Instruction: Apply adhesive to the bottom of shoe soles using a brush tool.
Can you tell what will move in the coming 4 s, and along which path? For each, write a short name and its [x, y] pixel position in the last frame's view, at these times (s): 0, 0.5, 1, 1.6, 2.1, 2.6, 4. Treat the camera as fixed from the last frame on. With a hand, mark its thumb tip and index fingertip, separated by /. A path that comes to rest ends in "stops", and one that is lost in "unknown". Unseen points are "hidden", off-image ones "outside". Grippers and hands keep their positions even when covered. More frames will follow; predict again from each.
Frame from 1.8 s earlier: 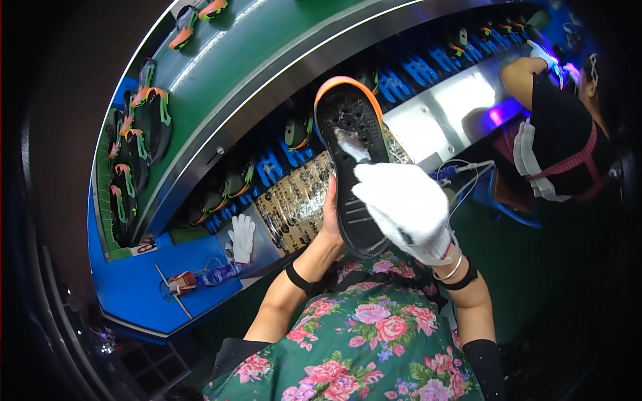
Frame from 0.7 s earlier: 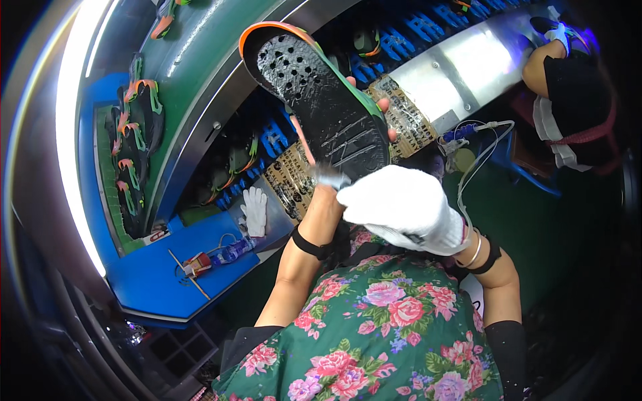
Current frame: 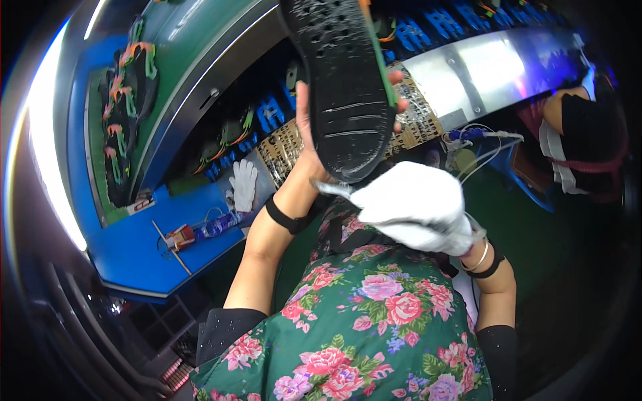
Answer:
black sole with orange and green trim: [343, 80] [373, 83] [404, 102] [374, 105] [322, 92] [226, 77] [180, 21]
adhesive brush with black handle and tube: [359, 196] [362, 187] [366, 182] [419, 103] [388, 198] [445, 161] [446, 163]
left hand: [288, 76]/[376, 57] [302, 78]/[377, 73] [323, 86]/[361, 90] [336, 96]/[390, 99] [274, 99]/[348, 86] [185, 118]/[246, 68] outside
right hand: [378, 218]/[368, 209] [381, 213]/[368, 203] [375, 222]/[359, 215] [429, 123]/[421, 112] [407, 212]/[406, 204] [454, 165]/[455, 155] [449, 162]/[447, 149]

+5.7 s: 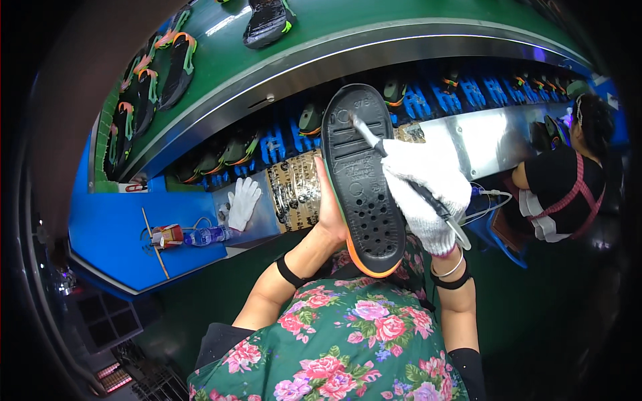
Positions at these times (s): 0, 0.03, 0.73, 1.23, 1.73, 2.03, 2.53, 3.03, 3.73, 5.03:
black sole with orange and green trim: [362, 180] [364, 181] [376, 164] [379, 179] [389, 175] [380, 181] [394, 169] [394, 167] [397, 156] [392, 141]
adhesive brush with black handle and tube: [389, 155] [391, 153] [363, 176] [392, 175] [400, 189] [411, 186] [390, 213] [393, 221] [394, 217] [395, 214]
left hand: [311, 159]/[370, 151] [312, 160]/[372, 152] [330, 169]/[385, 165] [329, 170]/[381, 163] [328, 167]/[383, 165] [321, 161]/[369, 152] [320, 153]/[398, 165] [311, 147]/[394, 155] [302, 137]/[392, 151] [300, 125]/[389, 137]
right hand: [398, 174]/[394, 159] [399, 172]/[394, 156] [376, 213]/[366, 187] [397, 209]/[394, 192] [397, 223]/[389, 205] [408, 222]/[405, 210] [390, 239]/[386, 225] [400, 240]/[401, 230] [400, 237]/[400, 223] [400, 231]/[402, 218]

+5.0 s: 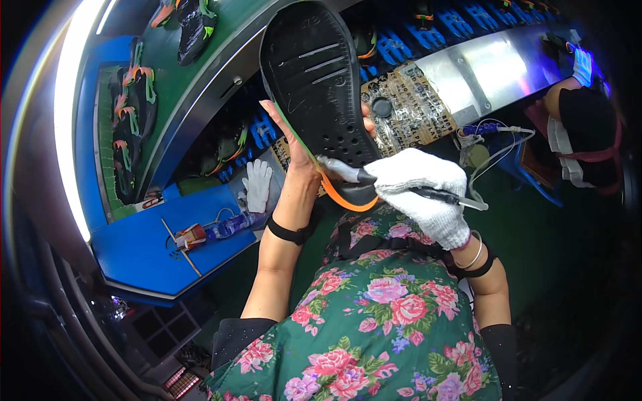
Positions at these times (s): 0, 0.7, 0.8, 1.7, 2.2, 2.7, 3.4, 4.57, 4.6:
black sole with orange and green trim: [318, 103] [317, 98] [316, 98] [331, 85] [340, 83] [337, 78] [355, 91] [381, 129] [385, 129]
adhesive brush with black handle and tube: [368, 179] [372, 184] [368, 189] [378, 182] [401, 177] [396, 192] [378, 209] [422, 141] [425, 139]
left hand: [253, 109]/[352, 90] [246, 105]/[352, 88] [245, 105]/[353, 90] [257, 89]/[363, 69] [269, 81]/[373, 73] [271, 83]/[382, 72] [260, 74]/[392, 62] [356, 110]/[389, 113] [358, 115]/[390, 116]
right hand: [381, 198]/[376, 183] [385, 201]/[381, 195] [384, 203]/[381, 199] [396, 199]/[395, 192] [410, 192]/[409, 181] [405, 220]/[401, 210] [395, 235]/[384, 222] [429, 159]/[426, 146] [430, 160]/[426, 146]

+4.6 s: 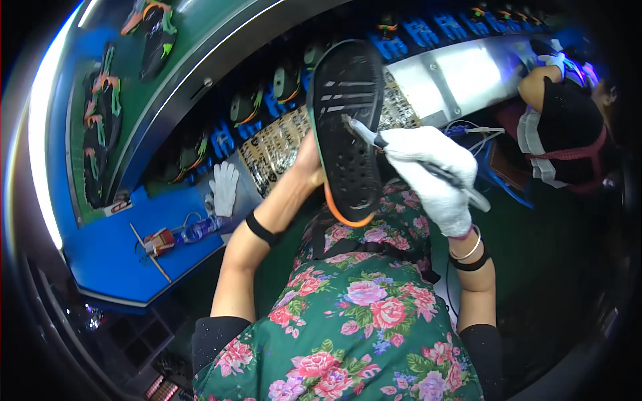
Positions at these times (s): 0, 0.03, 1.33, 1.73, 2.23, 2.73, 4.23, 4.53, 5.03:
black sole with orange and green trim: [347, 132] [351, 133] [361, 127] [347, 116] [339, 83] [326, 76] [390, 89] [393, 88] [373, 92]
adhesive brush with black handle and tube: [386, 145] [389, 143] [365, 133] [371, 127] [364, 135] [363, 166] [368, 166] [355, 199] [373, 155]
left hand: [323, 113]/[355, 116] [324, 118]/[356, 120] [331, 141]/[381, 134] [315, 123]/[374, 112] [303, 93]/[373, 76] [293, 82]/[367, 62] [315, 83]/[360, 86] [324, 80]/[368, 84] [325, 85]/[365, 89]
right hand: [394, 163]/[390, 150] [394, 163]/[391, 150] [384, 177]/[374, 148] [380, 170]/[374, 150] [364, 174]/[352, 156] [374, 184]/[369, 171] [382, 206]/[371, 192] [375, 222]/[366, 214] [390, 167]/[385, 155]

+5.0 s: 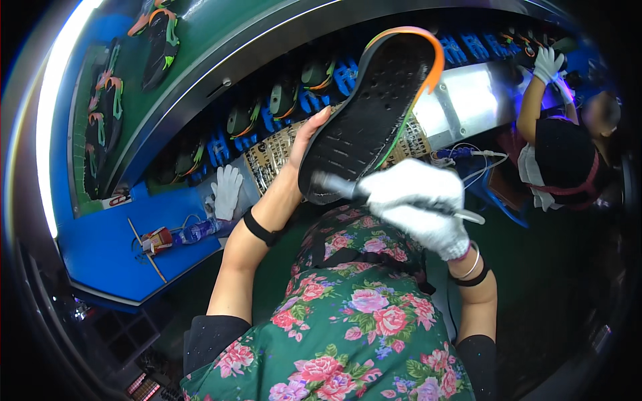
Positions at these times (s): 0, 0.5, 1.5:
black sole with orange and green trim: [371, 115] [354, 124] [277, 93]
adhesive brush with black handle and tube: [363, 190] [372, 176] [411, 224]
left hand: [322, 106]/[363, 111] [309, 118]/[371, 118] [238, 107]/[303, 81]
right hand: [379, 202]/[375, 192] [379, 198]/[366, 188] [423, 236]/[437, 227]

